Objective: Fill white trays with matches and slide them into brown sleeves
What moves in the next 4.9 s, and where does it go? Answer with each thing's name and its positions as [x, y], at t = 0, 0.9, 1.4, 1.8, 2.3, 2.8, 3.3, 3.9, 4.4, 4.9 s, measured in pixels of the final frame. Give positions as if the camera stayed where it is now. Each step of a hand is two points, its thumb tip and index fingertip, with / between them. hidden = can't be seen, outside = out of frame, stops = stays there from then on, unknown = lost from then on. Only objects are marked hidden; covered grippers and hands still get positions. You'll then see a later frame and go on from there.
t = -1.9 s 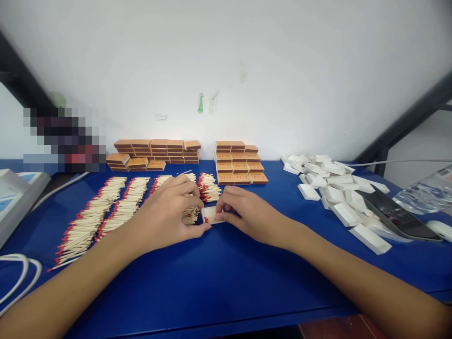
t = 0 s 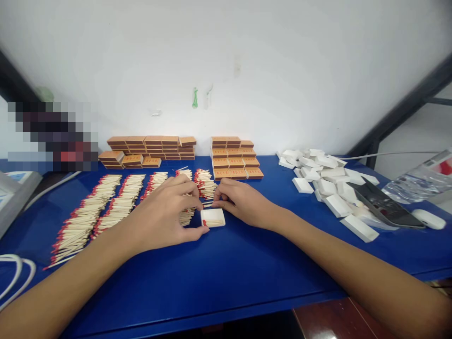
small bunch of red-tipped matches: [210, 205] [212, 202] [210, 204] [211, 203] [211, 216] hidden hidden hidden hidden hidden
right hand: [216, 202]/[219, 204] [218, 197]/[220, 200] [215, 202]/[217, 204] [217, 200]/[219, 204] [214, 208]/[220, 213] [220, 196]/[222, 199] [222, 195]/[225, 198] [218, 203]/[221, 206] [217, 200]/[220, 204] [218, 199]/[220, 199]

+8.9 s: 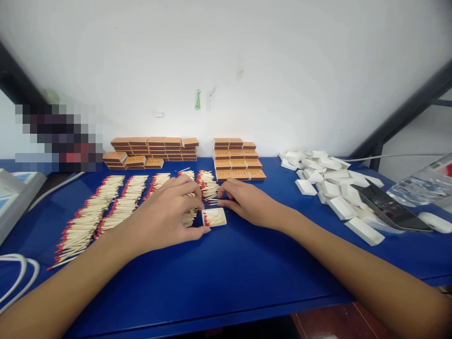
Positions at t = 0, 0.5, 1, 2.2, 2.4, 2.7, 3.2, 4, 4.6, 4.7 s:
right hand: [220, 201]/[222, 201] [222, 202]/[225, 206] [219, 204]/[225, 209] [217, 200]/[215, 201] [217, 200]/[218, 203] [219, 200]/[220, 204] [220, 199]/[222, 203] [218, 199]/[218, 201] [216, 200]/[213, 200] [217, 200]/[214, 201]

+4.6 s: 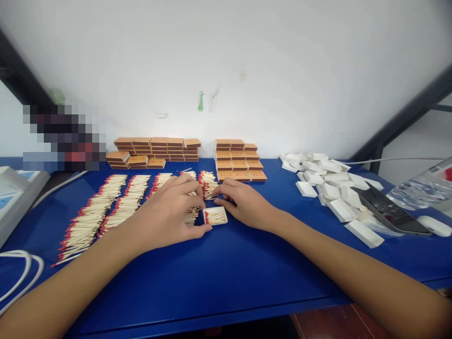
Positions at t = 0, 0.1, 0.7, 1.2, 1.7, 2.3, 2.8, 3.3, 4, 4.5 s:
small bunch of red-tipped matches: hidden [211, 199] [215, 202] [214, 214] hidden hidden hidden hidden hidden hidden
small bunch of red-tipped matches: hidden hidden hidden hidden [214, 198] [211, 202] [214, 201] [214, 216] hidden hidden
right hand: [217, 200]/[214, 200] [218, 200]/[215, 201] [221, 199]/[222, 203] [220, 206]/[223, 210] [222, 196]/[224, 199] [218, 201]/[218, 200] [222, 197]/[222, 201] [219, 211]/[223, 216] [215, 198]/[214, 199] [219, 198]/[222, 199]

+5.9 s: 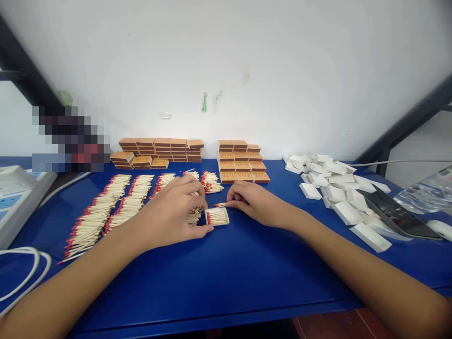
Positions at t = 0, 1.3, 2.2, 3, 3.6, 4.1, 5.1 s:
right hand: [226, 202]/[232, 205] [227, 203]/[232, 206] [227, 202]/[232, 206] [229, 200]/[232, 204] [225, 199]/[227, 196] [228, 197]/[231, 201] [216, 206]/[226, 210]

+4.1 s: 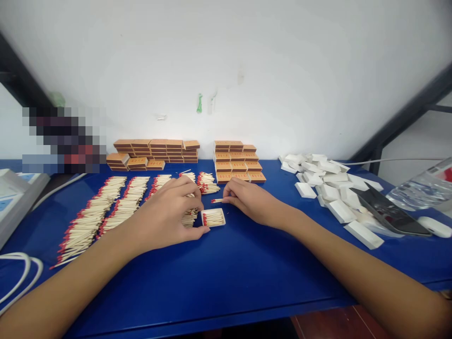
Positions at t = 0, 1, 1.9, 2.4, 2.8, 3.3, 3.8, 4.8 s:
small bunch of red-tipped matches: hidden hidden hidden hidden [215, 195] [212, 204] [215, 213] hidden
right hand: [225, 197]/[228, 202] [213, 206]/[223, 210] [216, 202]/[224, 208] [214, 194]/[215, 194] [221, 192]/[223, 195] [216, 203]/[220, 205] [218, 209]/[224, 213] [222, 198]/[227, 201]

